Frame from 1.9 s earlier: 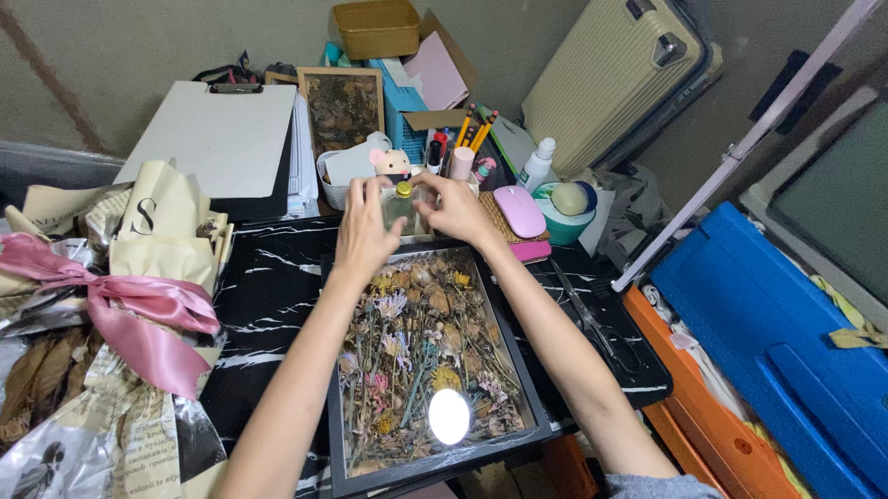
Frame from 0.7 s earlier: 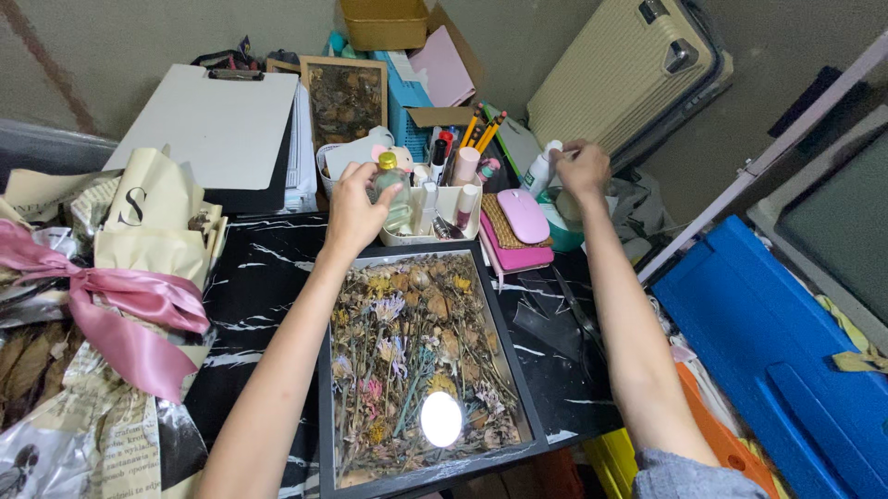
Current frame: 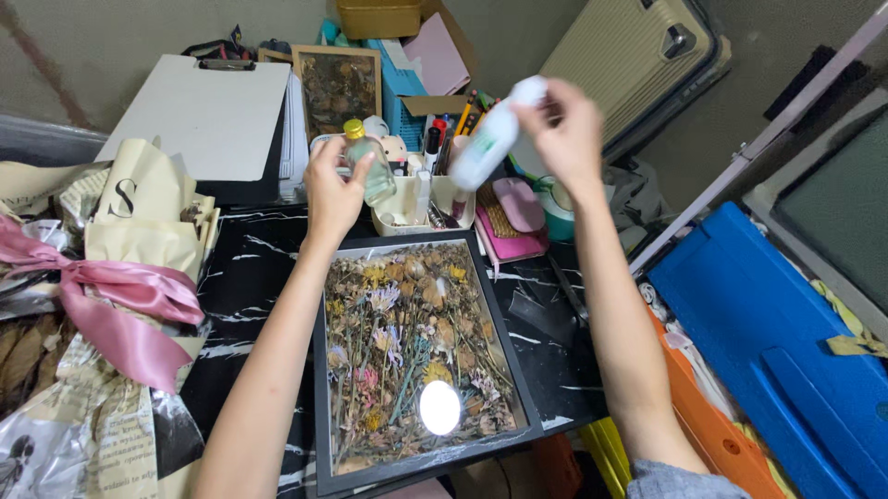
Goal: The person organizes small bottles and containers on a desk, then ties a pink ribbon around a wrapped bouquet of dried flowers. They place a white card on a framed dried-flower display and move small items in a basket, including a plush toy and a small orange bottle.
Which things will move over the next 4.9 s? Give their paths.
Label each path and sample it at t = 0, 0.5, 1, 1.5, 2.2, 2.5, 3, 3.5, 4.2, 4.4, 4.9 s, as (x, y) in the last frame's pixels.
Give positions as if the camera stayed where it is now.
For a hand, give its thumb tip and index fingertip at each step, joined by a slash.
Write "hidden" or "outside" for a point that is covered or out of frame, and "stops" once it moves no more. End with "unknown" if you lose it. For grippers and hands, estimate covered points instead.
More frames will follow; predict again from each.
clear glass bottle with yellow cap: (369, 164) (351, 169) (358, 179) (372, 193) (311, 204) (306, 217) (305, 231) (280, 202) (282, 212) stops
white plastic bottle with green label: (493, 139) (397, 191) (402, 186) (400, 182) (336, 179) (329, 193) (330, 205) (319, 196) stops
small gold metal clip: hidden hidden hidden hidden hidden hidden hidden hidden (408, 211) (382, 185) (362, 193)
left hand: (371, 156)/(355, 147) (358, 163)/(340, 151) (361, 161)/(349, 149) (416, 192)/(387, 156) (350, 186)/(327, 170) (344, 201)/(322, 182) (342, 220)/(324, 197) (312, 170)/(287, 181) (319, 192)/(292, 193) (267, 171)/(241, 161) (338, 182)/(339, 174)
right hand: (518, 111)/(526, 98) (394, 179)/(410, 153) (397, 167)/(413, 146) (398, 158)/(406, 140) (394, 228)/(390, 224) (400, 228)/(387, 225) (400, 231)/(393, 225) (399, 231)/(392, 224) (398, 193)/(395, 183) (383, 173)/(376, 159) (369, 195)/(360, 172)

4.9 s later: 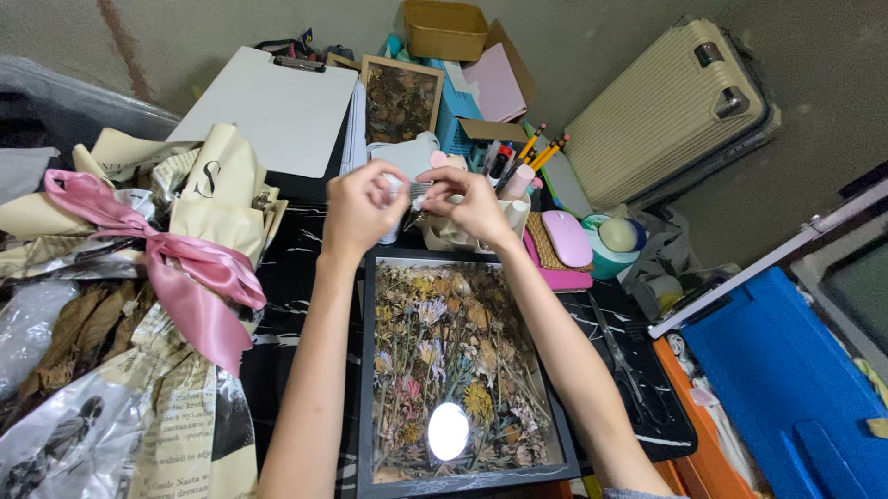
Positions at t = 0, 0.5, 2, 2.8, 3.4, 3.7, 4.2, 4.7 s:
white plastic bottle with green label: (390, 215) (390, 215) (390, 215) (390, 215) (456, 178) (463, 202) (460, 210) (463, 199)
small gold metal clip: (419, 202) (421, 218) hidden (348, 172) (376, 179) (387, 185) (370, 183) (370, 185)
left hand: (402, 190)/(404, 181) (424, 213)/(427, 196) (424, 207)/(403, 204) (378, 155)/(363, 179) (401, 167)/(387, 192) (413, 174)/(399, 186) (393, 170)/(372, 203) (392, 169)/(384, 202)
right hand: (425, 206)/(420, 181) (429, 207)/(425, 177) (469, 208)/(469, 204) (394, 187)/(394, 154) (468, 153)/(473, 137) (461, 187)/(463, 169) (463, 204)/(454, 167) (457, 181)/(461, 158)

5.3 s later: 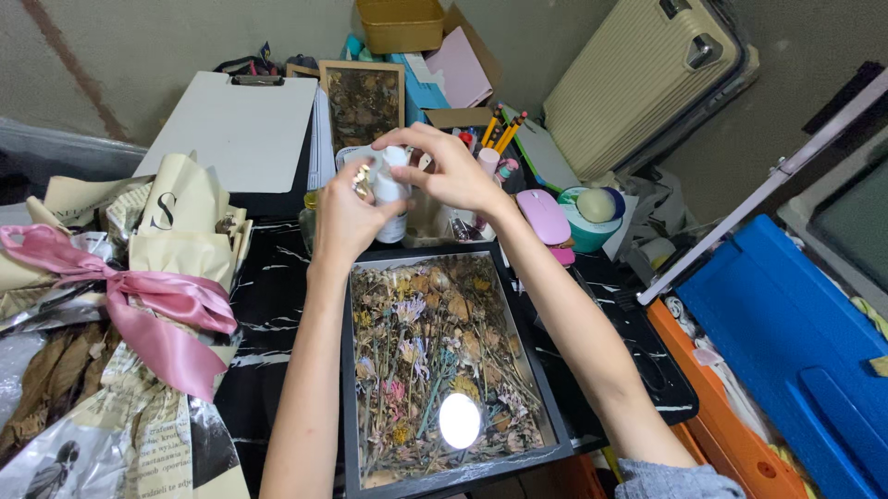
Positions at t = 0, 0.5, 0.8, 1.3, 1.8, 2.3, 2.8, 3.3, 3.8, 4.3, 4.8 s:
white plastic bottle with green label: (391, 195) (377, 191) (375, 193) (373, 193) (370, 194) (372, 195) (395, 201) (426, 197) (418, 205) stops
left hand: (411, 200)/(375, 162) (394, 195)/(362, 181) (395, 194)/(362, 177) (394, 196)/(357, 180) (390, 196)/(356, 184) (394, 197)/(364, 182) (411, 212)/(387, 195) (403, 207)/(382, 182) (393, 200)/(373, 182) stops
right hand: (393, 173)/(376, 144) (410, 230)/(404, 224) (413, 239)/(408, 236) (417, 238)/(413, 232) (423, 225)/(422, 220) (482, 232)/(477, 224) (399, 187)/(405, 164) (420, 180)/(434, 166) (418, 192)/(422, 169) (435, 189)/(436, 157) (442, 193)/(443, 170)

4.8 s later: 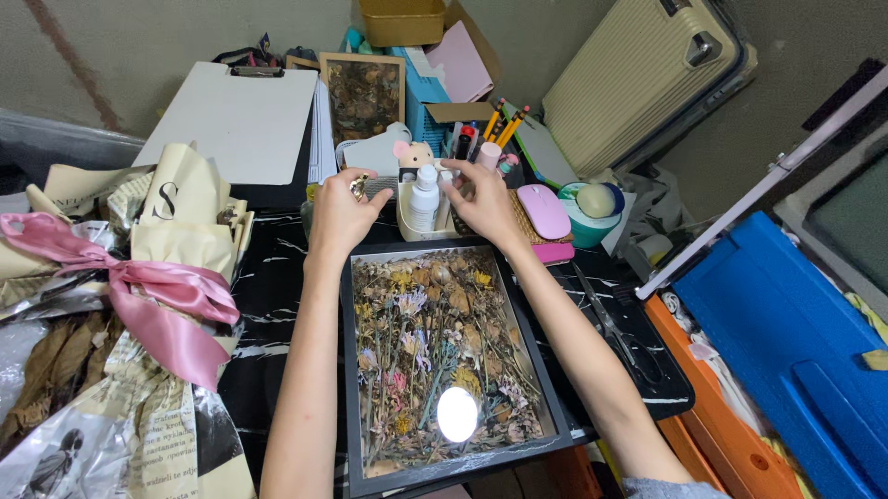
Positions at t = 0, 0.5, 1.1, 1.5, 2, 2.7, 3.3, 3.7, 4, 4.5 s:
clear glass bottle with yellow cap: (308, 216) (317, 217) (327, 219) (419, 195) (433, 197) (387, 180) (384, 181) (383, 182) (379, 180) (364, 181)
small gold metal clip: (358, 187) (342, 182) (320, 175) (305, 170) (403, 189) (356, 177) (355, 178) (354, 180) (350, 178) (336, 178)
dark hair clip: (466, 223) (466, 223) (466, 223) hidden hidden (467, 221) (464, 222) (475, 219) (484, 167) (406, 190)
left hand: (391, 195)/(374, 178) (359, 162)/(371, 181) (284, 145)/(312, 166) (325, 148)/(327, 160) (444, 203)/(425, 187) (401, 188)/(378, 175) (400, 189)/(378, 175) (399, 190)/(377, 176) (396, 190)/(374, 176) (383, 186)/(359, 179)
right hand: (444, 187)/(445, 164) (444, 171)/(445, 147) (319, 203)/(318, 181) (430, 166)/(432, 146) (442, 175)/(438, 150) (473, 234)/(485, 222) (470, 234)/(492, 230) (480, 230)/(503, 213) (481, 186)/(503, 157) (426, 196)/(420, 173)

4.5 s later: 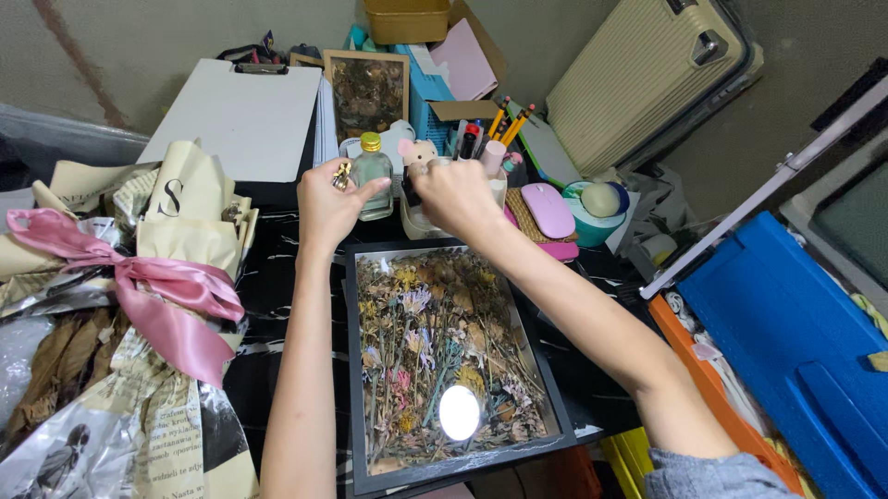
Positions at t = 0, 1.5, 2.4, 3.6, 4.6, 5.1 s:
clear glass bottle with yellow cap: (370, 177) (413, 191) (419, 196) (405, 188) stops
small gold metal clip: (341, 175) (387, 186) (391, 191) (377, 185) stops
left hand: (389, 182)/(364, 175) (429, 200)/(402, 184) (431, 203)/(410, 188) (420, 193)/(401, 186) stops
right hand: (432, 193)/(427, 170) (474, 225)/(477, 216) (472, 233)/(490, 220) (456, 207)/(454, 201) (489, 230)/(491, 221) (478, 226)/(475, 213)

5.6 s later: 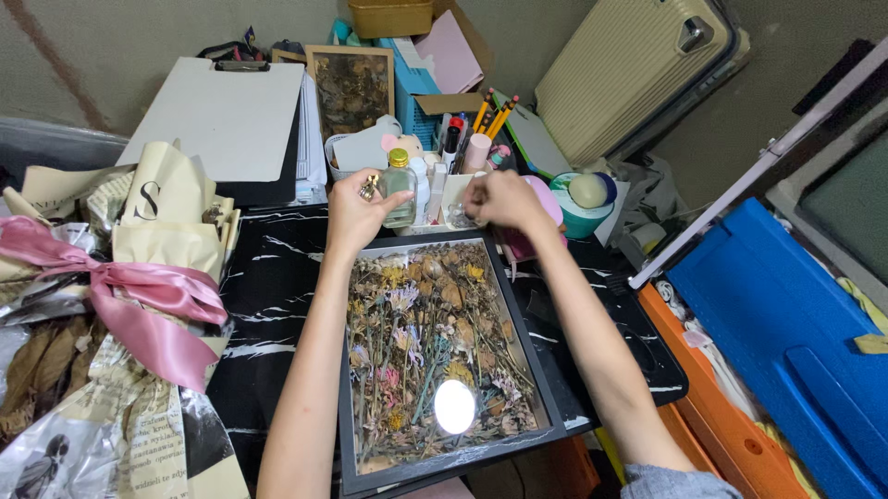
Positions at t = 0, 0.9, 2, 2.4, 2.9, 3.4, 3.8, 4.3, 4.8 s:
clear glass bottle with yellow cap: (398, 190) (397, 191) (397, 191) (396, 191) (396, 191) (403, 191) (458, 178) (473, 186) (476, 195)
small gold metal clip: (369, 187) (369, 188) (368, 188) (369, 187) (368, 188) (373, 187) (428, 171) hidden hidden
left hand: (411, 196)/(392, 186) (411, 198)/(390, 187) (411, 198)/(391, 188) (411, 197)/(391, 186) (411, 198)/(391, 186) (413, 197)/(394, 191) (463, 178)/(446, 164) (463, 224)/(453, 214) (456, 214)/(440, 210)
right hand: (471, 209)/(469, 200) (445, 193)/(441, 188) (463, 228)/(473, 217) (457, 208)/(461, 201) (462, 226)/(472, 221) (456, 212)/(452, 208) (459, 197)/(458, 180) (474, 202)/(478, 177) (480, 210)/(481, 182)

